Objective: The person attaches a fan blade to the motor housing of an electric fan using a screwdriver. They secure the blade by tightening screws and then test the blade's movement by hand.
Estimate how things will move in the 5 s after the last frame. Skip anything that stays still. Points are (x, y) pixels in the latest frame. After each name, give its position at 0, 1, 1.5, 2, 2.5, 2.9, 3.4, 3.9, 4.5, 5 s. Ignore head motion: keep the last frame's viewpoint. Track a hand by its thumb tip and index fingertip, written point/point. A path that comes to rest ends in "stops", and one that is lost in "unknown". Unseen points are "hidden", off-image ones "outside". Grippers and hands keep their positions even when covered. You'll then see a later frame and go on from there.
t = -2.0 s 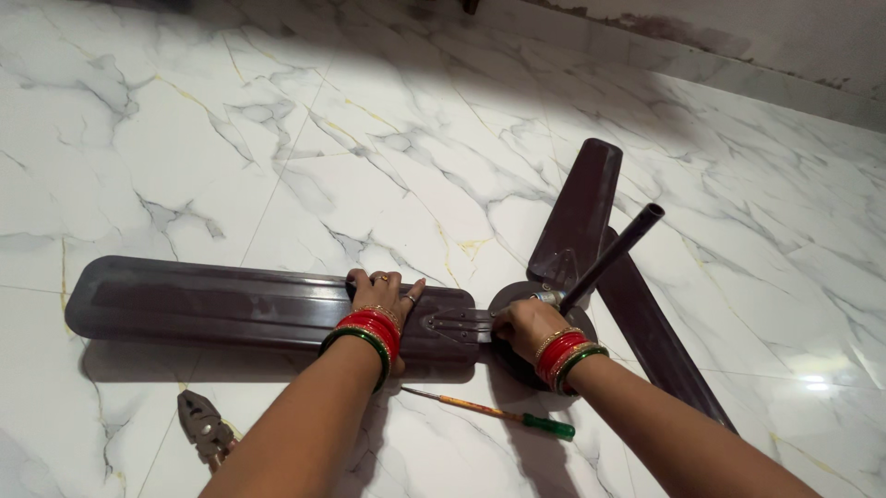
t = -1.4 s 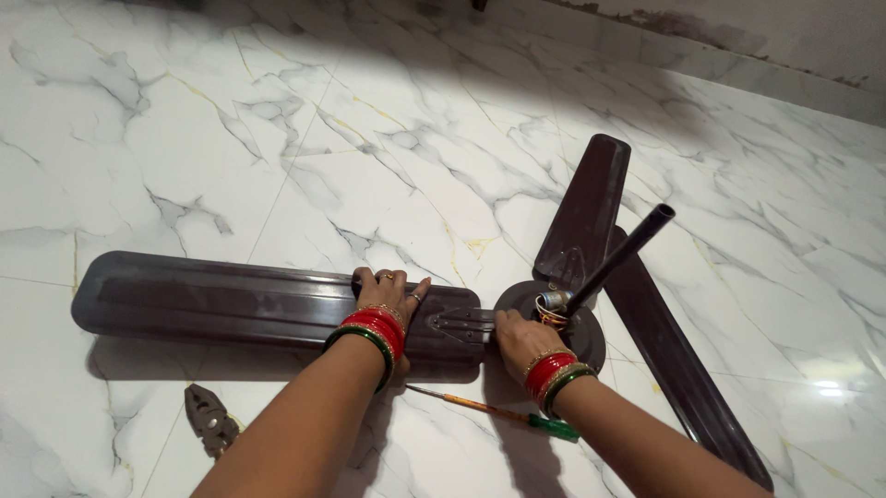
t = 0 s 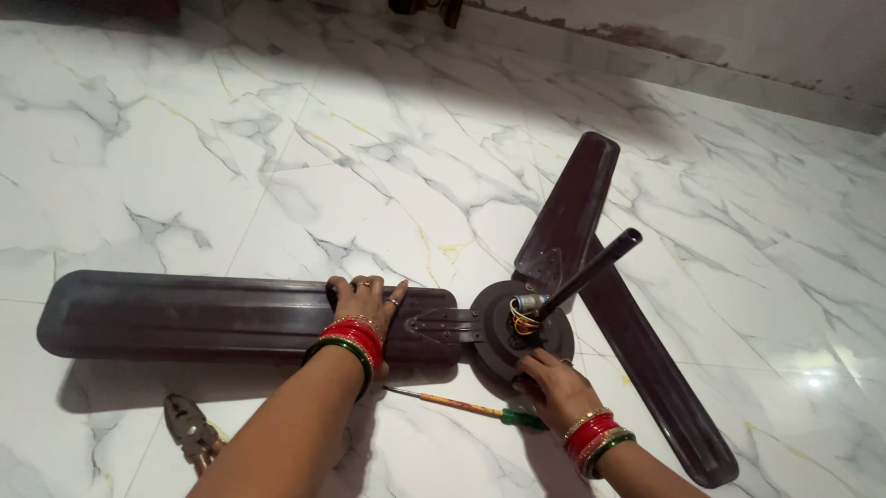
right hand: (519, 385)/(520, 372) (517, 390)/(517, 378) (499, 372)/(499, 361) (479, 341)/(481, 337) (487, 340)/(487, 341) (474, 344)/(487, 340) (464, 333)/(485, 345) (495, 351)/(480, 333) (488, 351)/(483, 333) (482, 353)/(477, 327)

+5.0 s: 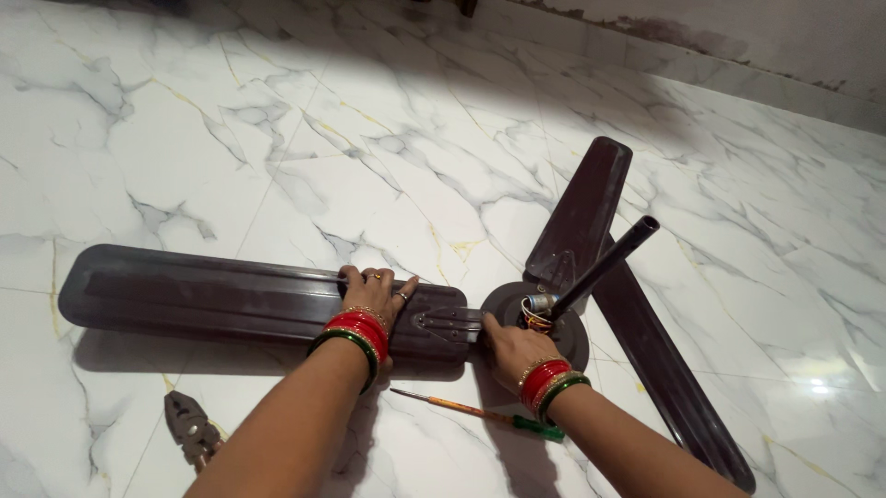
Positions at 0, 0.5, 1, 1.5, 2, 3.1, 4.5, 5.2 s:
dark brown fan blade: (266, 303) (265, 306) (262, 311) (255, 319) stops
green-handled screwdriver: (485, 412) (485, 412) (473, 415) (544, 372) (581, 325) (585, 329) (579, 328) (576, 329)
right hand: (494, 349)/(488, 322) (465, 376)/(491, 380) (483, 417)/(491, 408) (565, 371)/(559, 363) (607, 325)/(598, 305) (610, 334)/(586, 311) stops

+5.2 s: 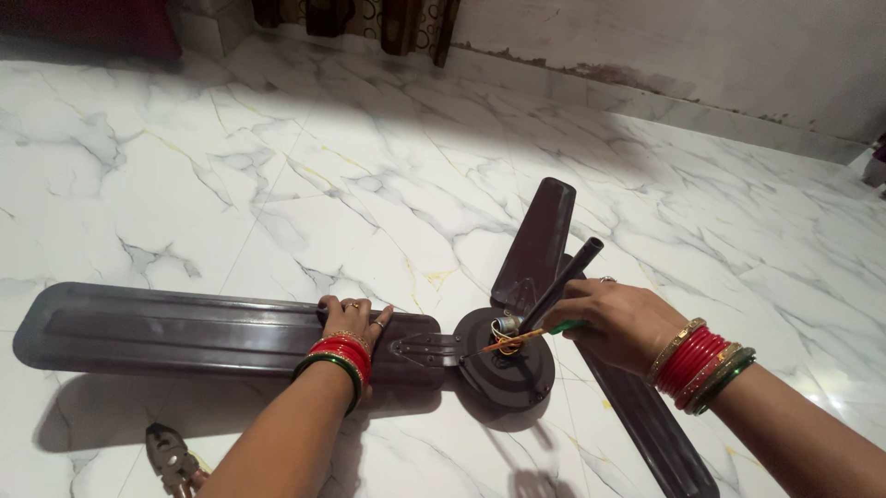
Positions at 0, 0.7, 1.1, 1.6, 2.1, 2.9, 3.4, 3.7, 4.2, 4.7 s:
green-handled screwdriver: (529, 335) (518, 329) (510, 328) (490, 320) (487, 320) (499, 331) (510, 327) (502, 324) (511, 324) (518, 326)
right hand: (568, 339)/(542, 320) (556, 313)/(535, 312) (534, 313)/(539, 303) (498, 299)/(511, 284) (488, 292)/(528, 290) (509, 289)/(531, 286) (531, 327)/(529, 307) (513, 294)/(540, 296) (539, 311)/(551, 303) (550, 310)/(554, 297)

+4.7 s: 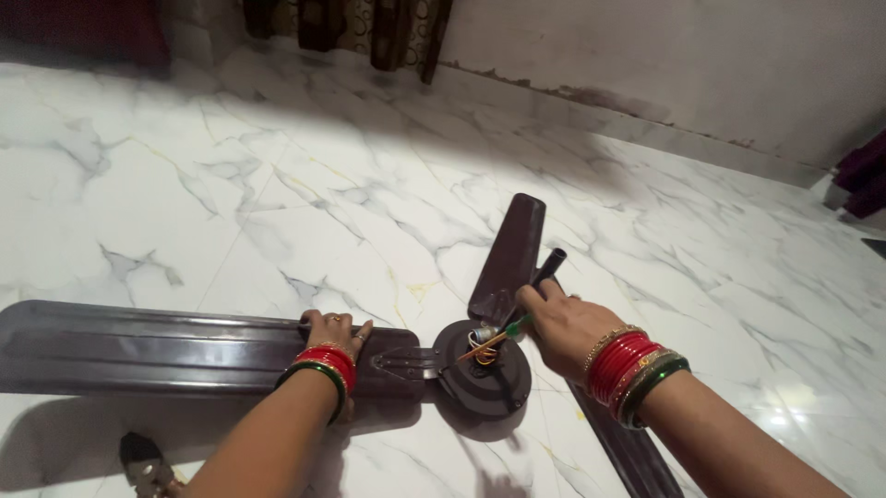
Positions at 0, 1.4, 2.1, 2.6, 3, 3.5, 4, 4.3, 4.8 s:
dark brown fan blade: (205, 356) (193, 366) (198, 358) (197, 363) (196, 363) (194, 360) stops
green-handled screwdriver: (500, 338) (492, 345) (485, 341) (478, 336) (491, 335) (483, 339) (495, 335) (481, 330) (479, 332)
right hand: (531, 322)/(535, 311) (500, 315)/(529, 309) (496, 326)/(529, 307) (494, 311)/(495, 298) (523, 317)/(508, 301) (491, 316)/(515, 296) (522, 337)/(525, 301) (504, 314)/(514, 314) (467, 300)/(497, 305)

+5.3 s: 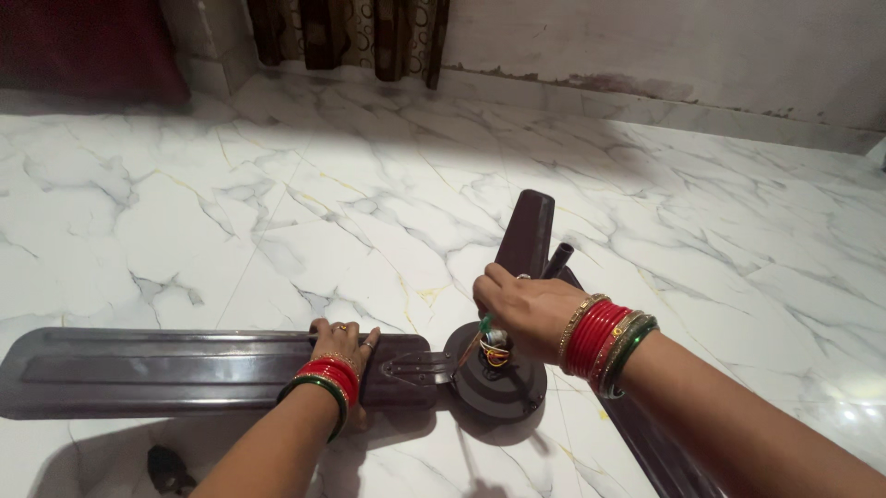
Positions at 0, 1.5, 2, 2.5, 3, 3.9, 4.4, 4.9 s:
green-handled screwdriver: (479, 333) (493, 348) (506, 347) (508, 327) (505, 325) (489, 324) (490, 335) (516, 328)
left hand: (358, 433)/(373, 327) (357, 397)/(381, 323) (354, 398)/(378, 322) (360, 406)/(379, 327) (360, 417)/(381, 324) stops
right hand: (497, 324)/(499, 308) (529, 341)/(538, 347) (529, 352)/(553, 347) (528, 316)/(536, 321) (532, 319)/(537, 322) (505, 319)/(513, 312) (500, 341)/(525, 333) (533, 329)/(542, 323)

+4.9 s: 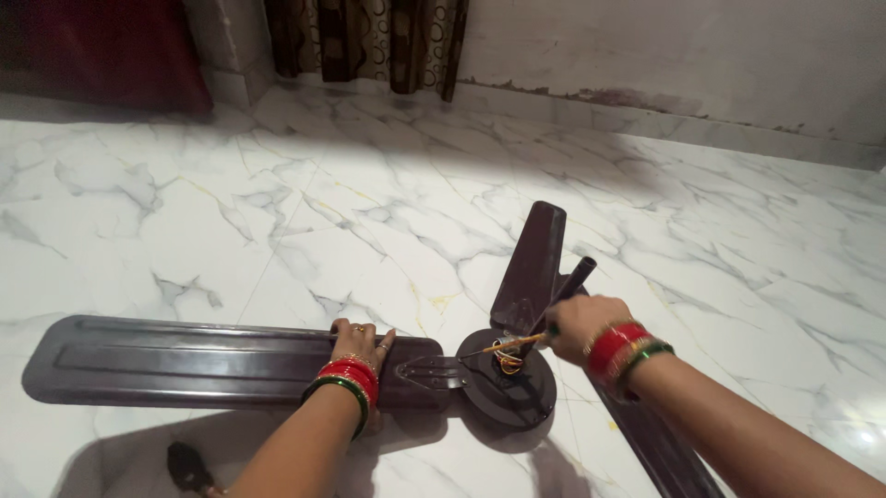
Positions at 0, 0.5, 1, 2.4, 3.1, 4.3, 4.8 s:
dark brown fan blade: (235, 367) (250, 357) (268, 341) (287, 289) (298, 285) (313, 294) (309, 292)
ceiling fan motor with downrod: (505, 378) (507, 375) (502, 375) (474, 339) (474, 337) (504, 349) (499, 339)
green-handled screwdriver: (530, 339) (557, 401) (509, 405) (453, 393) (458, 393) (522, 446) (522, 446)
left hand: (369, 426)/(392, 330) (368, 413)/(400, 330) (354, 400)/(397, 324) (375, 376)/(417, 327) (387, 369)/(411, 333) (423, 391)/(434, 378) (421, 339)/(415, 332)
right hand: (547, 341)/(556, 335) (591, 398)/(604, 387) (540, 422)/(549, 412) (497, 403)/(513, 397) (505, 404)/(515, 397) (600, 435)/(606, 425) (631, 455)/(668, 422)

